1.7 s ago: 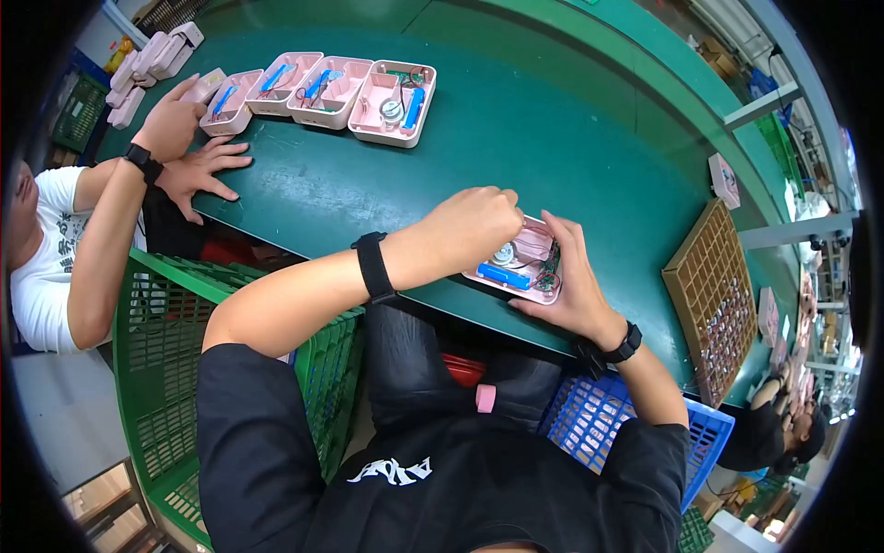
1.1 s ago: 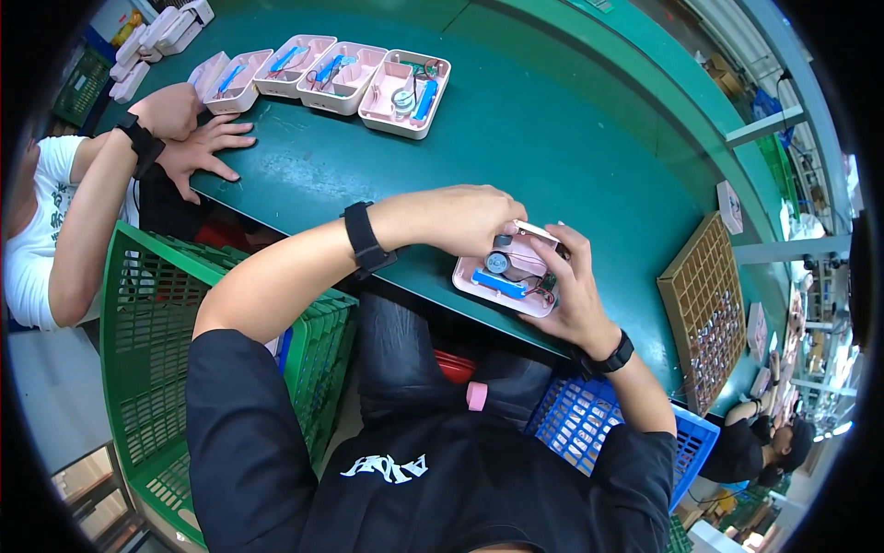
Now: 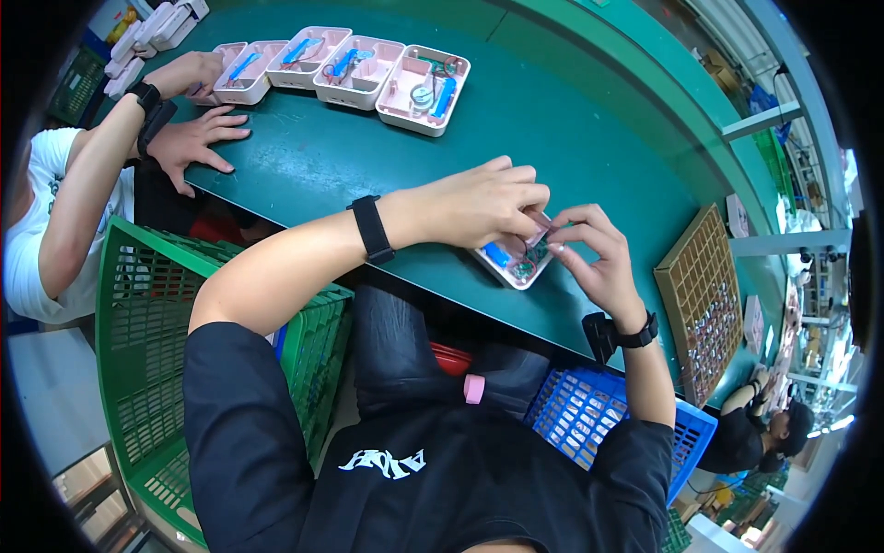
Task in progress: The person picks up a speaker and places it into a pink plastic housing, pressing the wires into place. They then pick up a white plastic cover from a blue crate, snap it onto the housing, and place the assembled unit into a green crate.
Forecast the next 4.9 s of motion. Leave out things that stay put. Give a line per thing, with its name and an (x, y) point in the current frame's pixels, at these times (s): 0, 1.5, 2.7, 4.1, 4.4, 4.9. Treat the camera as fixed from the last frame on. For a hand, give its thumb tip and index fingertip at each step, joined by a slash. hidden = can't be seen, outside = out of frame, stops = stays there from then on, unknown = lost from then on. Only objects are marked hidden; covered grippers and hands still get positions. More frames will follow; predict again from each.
pink plastic housing: (514, 250) (82, 146) (383, 62) outside stops
pink plastic housing: (423, 90) (423, 90) (429, 85) (406, 227) (371, 228) (371, 228)
small round speaker with wires: hidden hidden hidden (675, 244) (391, 205) (398, 206)
left hand: (512, 248)/(518, 238) (374, 220)/(382, 216) (406, 165)/(434, 123) (385, 213)/(395, 199) (392, 239)/(418, 203) (399, 234)/(409, 189)
right hand: (554, 250)/(554, 241) (415, 216)/(406, 210) (542, 181)/(551, 164) (745, 226)/(739, 227) (513, 177)/(516, 174) (408, 235)/(416, 201)

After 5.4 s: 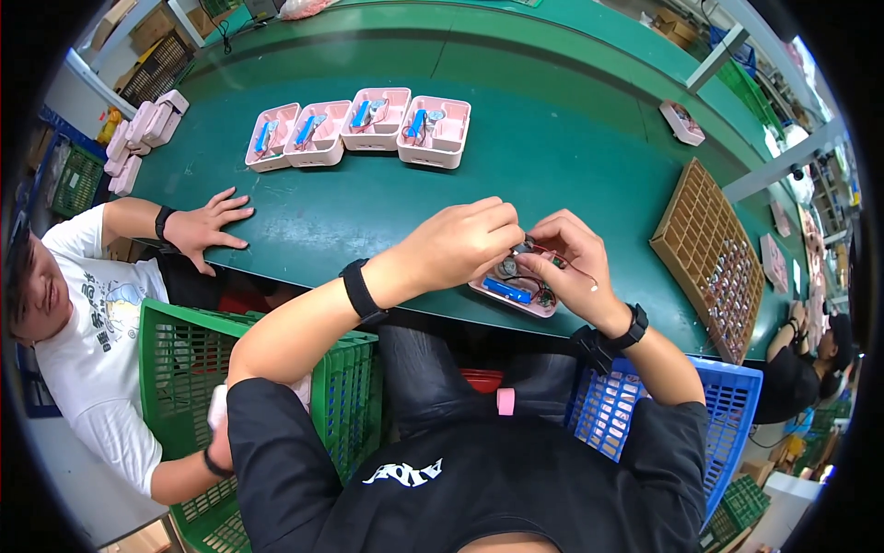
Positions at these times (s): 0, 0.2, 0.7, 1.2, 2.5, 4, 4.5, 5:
pink plastic housing: (518, 281) (519, 275) (510, 272) (506, 273) (509, 264) (497, 241) (495, 241) (496, 255)
small round speaker with wires: (521, 246) (511, 241) (501, 244) (497, 248) hidden hidden hidden hidden
left hand: (504, 252)/(511, 241) (499, 249)/(502, 238) (491, 246)/(493, 238) (490, 249)/(488, 241) (516, 312)/(526, 280) (493, 271)/(507, 252) (492, 266)/(502, 241) (507, 258)/(516, 235)
right hand: (525, 265)/(533, 235) (533, 290)/(546, 218) (518, 315)/(534, 218) (519, 317)/(531, 221) (561, 285)/(558, 246) (531, 268)/(533, 262) (538, 265)/(534, 262) (538, 263)/(532, 261)

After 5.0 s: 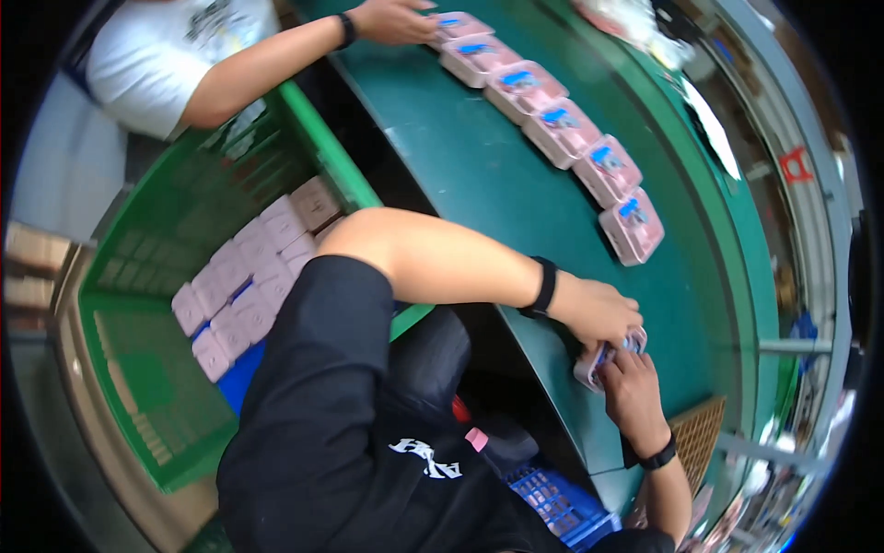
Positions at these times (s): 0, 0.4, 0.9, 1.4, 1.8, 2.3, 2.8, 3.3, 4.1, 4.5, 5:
pink plastic housing: (609, 357) (590, 375) (593, 371) (592, 373) (598, 367) (658, 377) (686, 421) (688, 378) (762, 372) stops
pink plastic housing: (631, 225) (631, 225) (631, 225) (631, 225) (631, 225) (631, 225) (631, 225) (637, 235) (604, 352) (605, 355) (606, 366)
small round speaker with wires: hidden hidden hidden hidden hidden (632, 356) (637, 355) (652, 333) hidden hidden hidden
left hand: (588, 352)/(607, 343) (602, 357)/(618, 345) (607, 359)/(625, 347) (603, 362)/(622, 348) (603, 361)/(626, 351) (578, 351)/(602, 351) (606, 271)/(627, 252) (597, 256)/(611, 243) (583, 327)/(588, 315) (585, 329)/(590, 318) (593, 347)/(606, 336)
right hand: (609, 378)/(607, 374) (616, 373)/(616, 372) (617, 378)/(614, 376) (613, 378)/(612, 374) (612, 380)/(612, 377) (593, 380)/(594, 376) (613, 385)/(618, 381) (622, 355)/(634, 348) (683, 467)/(685, 467) (705, 470)/(704, 471) (745, 464)/(742, 458)

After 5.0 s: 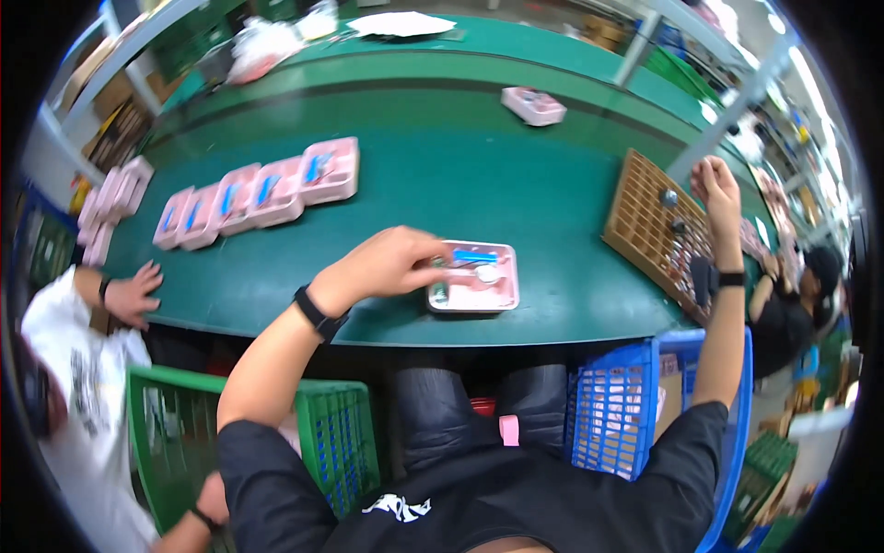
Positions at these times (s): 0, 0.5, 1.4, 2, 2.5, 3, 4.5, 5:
pink plastic housing: (472, 276) (474, 282) (474, 282) (483, 259) (456, 303) (458, 306) (447, 302) (446, 306)
small round speaker with wires: (677, 227) (466, 262) (491, 222) (502, 243) (485, 277) (480, 271) (429, 282) (429, 284)
small round speaker with wires: (668, 198) (622, 188) (506, 175) stops
left hand: (445, 279)/(447, 260) (488, 284)/(485, 236) (471, 262)/(475, 230) (463, 265)/(451, 227) (450, 265)/(460, 247) (464, 285)/(465, 271) (432, 267)/(441, 253) (433, 280)/(441, 270)
right hand: (705, 161)/(698, 162) (511, 202)/(507, 210) (492, 224)/(481, 203) (507, 259)/(497, 226) (489, 287)/(491, 266) (475, 283)/(487, 267) (479, 340)/(458, 257) (476, 341)/(457, 256)

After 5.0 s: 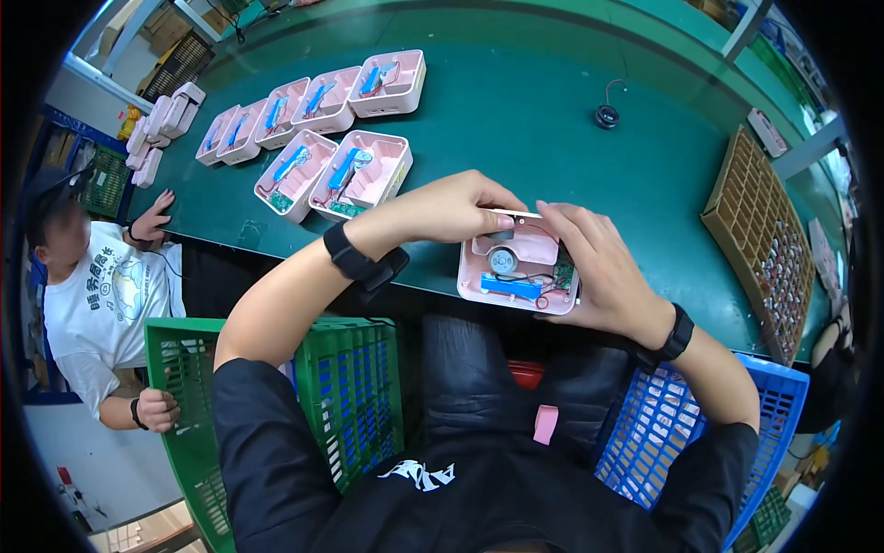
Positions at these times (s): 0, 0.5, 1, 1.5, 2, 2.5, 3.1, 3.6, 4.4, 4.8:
pink plastic housing: (518, 264) (533, 261) (528, 256) (551, 234) (568, 273) (560, 273) (561, 273) (557, 272) (579, 265) (623, 272)
small round speaker with wires: (501, 231) (510, 223) (520, 214) (548, 188) (570, 204) (591, 221) stops
left hand: (507, 229)/(518, 215) (522, 312)/(530, 268) (540, 295)/(546, 278) (528, 261)/(550, 253) (540, 296)/(566, 282) (541, 304)/(567, 277) (544, 305)/(573, 279) (544, 306)/(572, 281) (527, 316)/(554, 290) (560, 295)/(545, 269)
right hand: (545, 311)/(543, 205) (589, 299)/(577, 235) (576, 252)/(573, 240) (584, 245)/(581, 239) (583, 279)/(578, 270) (586, 288)/(584, 279) (590, 294)/(588, 284) (586, 294)/(585, 283) (558, 286)/(562, 280) (620, 242)/(623, 228)

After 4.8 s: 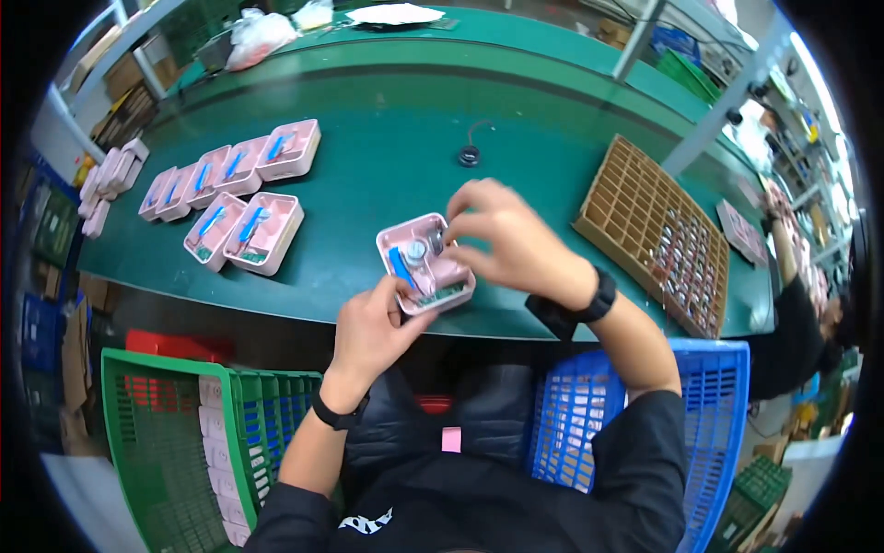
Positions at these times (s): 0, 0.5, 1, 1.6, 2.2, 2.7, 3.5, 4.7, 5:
pink plastic housing: (425, 263) (391, 59) stops
pink plastic housing: (264, 232) (264, 232) (296, 233) (413, 266) (422, 266) (419, 286) (419, 286) (417, 257) (416, 256)
small round speaker with wires: (468, 155) (468, 155) (461, 161) (433, 272) (418, 280) (383, 229) (372, 232) (381, 243) (383, 244)
left hand: (423, 315)/(404, 294) (363, 186)/(335, 158) (302, 270)/(304, 250) (448, 293)/(434, 256) (398, 291)/(388, 270) (366, 242)/(365, 211) (353, 244)/(352, 222) (373, 256)/(367, 243) (375, 257)/(371, 244)
right hand: (455, 252)/(455, 239) (496, 193)/(503, 179) (450, 172)/(454, 151) (456, 293)/(443, 246) (433, 253)/(443, 246) (392, 255)/(380, 223) (381, 269)/(395, 232) (429, 299)/(436, 204) (430, 295)/(436, 204)

